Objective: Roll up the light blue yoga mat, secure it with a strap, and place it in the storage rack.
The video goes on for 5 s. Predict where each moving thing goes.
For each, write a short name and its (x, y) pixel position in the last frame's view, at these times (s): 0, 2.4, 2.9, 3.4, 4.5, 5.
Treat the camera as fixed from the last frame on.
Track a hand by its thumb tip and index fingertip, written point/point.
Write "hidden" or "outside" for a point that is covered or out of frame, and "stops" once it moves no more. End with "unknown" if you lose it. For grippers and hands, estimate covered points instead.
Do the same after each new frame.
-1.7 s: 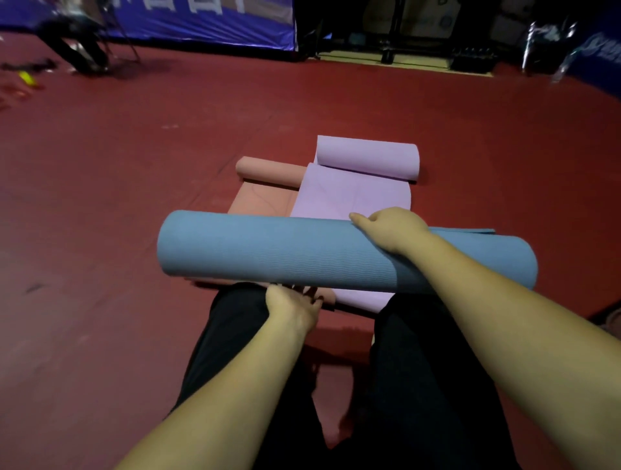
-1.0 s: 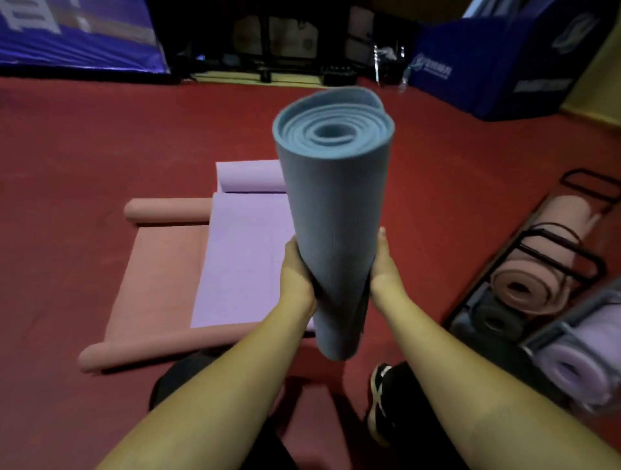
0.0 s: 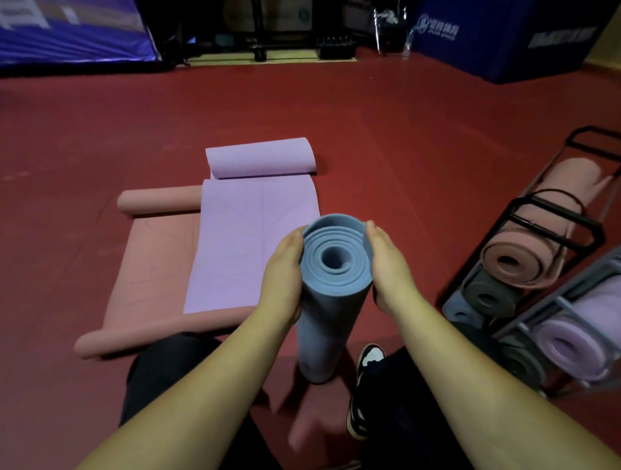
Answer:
light blue yoga mat: (328, 305) (408, 339) (405, 335) (408, 330) (315, 311) (319, 309)
black elastic strap: hidden hidden hidden (470, 420) (338, 224) (319, 237)
left hand: (300, 239)/(318, 232) (457, 328)/(448, 326) (454, 328)/(442, 324) (453, 315)/(448, 313) (314, 257)/(309, 224) (308, 249)/(309, 227)

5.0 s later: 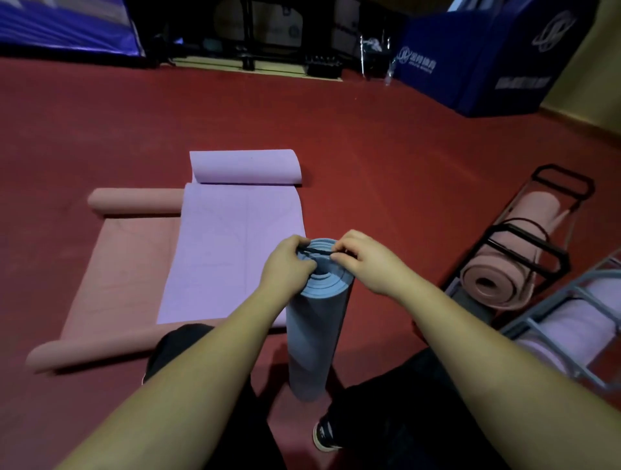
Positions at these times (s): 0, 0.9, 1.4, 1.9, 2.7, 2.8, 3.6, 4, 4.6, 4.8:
light blue yoga mat: (316, 325) (329, 312) (326, 308) (334, 309) (337, 299) (337, 299) (336, 281) (337, 272) (339, 262) (337, 264)
black elastic strap: (320, 252) (328, 252) (324, 263) (352, 285) (339, 296) (337, 298) (334, 298) (334, 295) (335, 290) (332, 299)
left hand: (308, 263)/(309, 241) (324, 236)/(321, 242) (297, 265)/(299, 253) (347, 297)/(346, 290) (312, 241)/(329, 254) (318, 247)/(328, 259) (320, 265)/(326, 265) (321, 244)/(329, 253) (317, 254)/(330, 267) (315, 275)/(326, 282)
right hand: (331, 256)/(330, 256) (353, 249)/(362, 248) (345, 241)/(345, 243) (355, 242)/(350, 252) (378, 251)/(356, 253) (373, 260)/(355, 264) (359, 271)/(348, 275) (360, 251)/(348, 258) (363, 259)/(349, 276) (360, 277)/(354, 278)

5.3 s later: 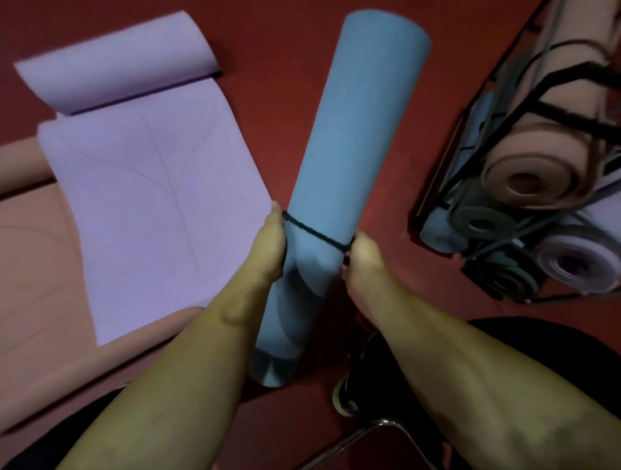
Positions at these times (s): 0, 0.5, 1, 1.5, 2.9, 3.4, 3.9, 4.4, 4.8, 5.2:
light blue yoga mat: (328, 208) (404, 374) (580, 416) outside outside outside outside outside outside outside
black elastic strap: (317, 234) (458, 329) outside outside outside outside outside outside outside outside
left hand: (280, 205)/(302, 220) (413, 275)/(371, 274) (593, 350)/(508, 301) outside/(566, 280) outside/(593, 272) outside outside/(608, 250) outside outside outside
right hand: (343, 229)/(334, 232) (435, 335)/(405, 329) (570, 380)/(520, 354) outside/(566, 321) outside/(620, 270) outside outside outside outside outside

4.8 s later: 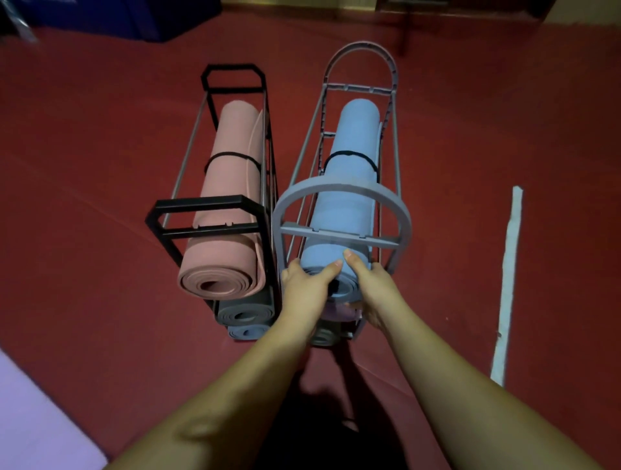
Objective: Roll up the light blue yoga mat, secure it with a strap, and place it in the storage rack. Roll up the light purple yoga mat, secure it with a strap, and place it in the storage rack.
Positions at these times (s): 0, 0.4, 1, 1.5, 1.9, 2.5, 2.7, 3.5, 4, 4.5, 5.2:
light blue yoga mat: (347, 189) (339, 183) (235, 435) stops
black elastic strap: (350, 153) (341, 148) (289, 177) hidden hidden hidden hidden hidden hidden hidden hidden
light purple yoga mat: (34, 426) (34, 426) (34, 426) (34, 426) outside outside outside outside hidden hidden hidden
left hand: (341, 259)/(308, 258) (341, 244)/(315, 253) (171, 376)/(176, 385) outside outside outside outside unknown
right hand: (343, 251)/(346, 264) (345, 243)/(350, 247) (228, 353)/(221, 364) outside outside outside outside outside outside outside outside

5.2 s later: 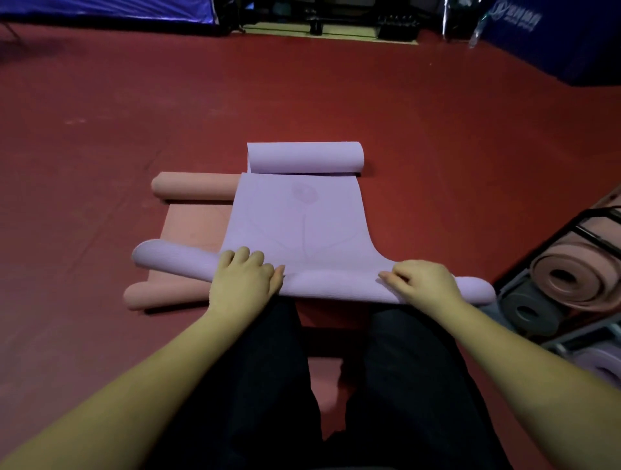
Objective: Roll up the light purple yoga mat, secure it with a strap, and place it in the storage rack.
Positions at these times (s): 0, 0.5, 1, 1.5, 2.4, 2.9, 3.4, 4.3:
light purple yoga mat: (304, 231) (309, 225) (314, 231) (314, 229) (312, 227) (310, 224) (312, 217) (314, 228)
left hand: (273, 266)/(254, 284) (272, 259)/(255, 283) (266, 260)/(256, 263) (268, 256)/(256, 269) (273, 239)/(257, 262) (273, 257)/(260, 276) (273, 221)/(259, 240) (269, 258)/(261, 263)
right hand: (380, 272)/(403, 286) (387, 274)/(405, 293) (380, 274)/(390, 285) (373, 272)/(397, 282) (385, 260)/(400, 276) (373, 258)/(392, 274) (381, 243)/(395, 260) (376, 259)/(393, 273)

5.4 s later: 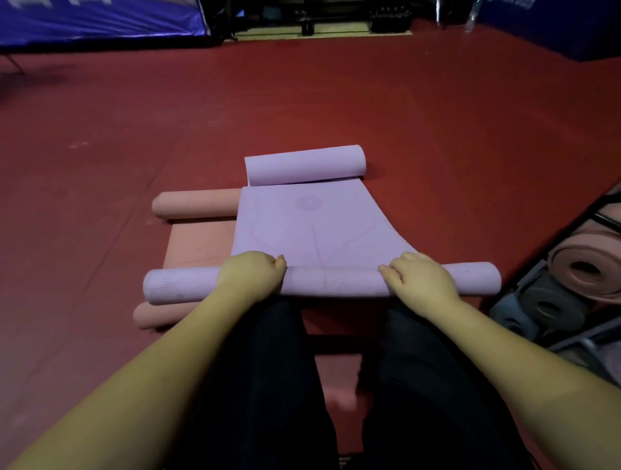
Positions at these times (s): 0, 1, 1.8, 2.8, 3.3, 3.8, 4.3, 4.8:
light purple yoga mat: (312, 231) (311, 244) (308, 239) (313, 248) (308, 241) (311, 235) (311, 232) (309, 254)
left hand: (277, 253)/(264, 275) (272, 263)/(263, 269) (289, 270)/(266, 293) (282, 251)/(264, 265) (286, 268)/(264, 289) (297, 241)/(276, 253) (297, 262)/(270, 277) (289, 253)/(271, 264)
right hand: (381, 267)/(398, 279) (378, 268)/(386, 270) (367, 264)/(381, 273) (374, 259)/(388, 272) (364, 255)/(376, 264) (381, 260)/(393, 267) (374, 243)/(388, 262) (374, 257)/(388, 262)

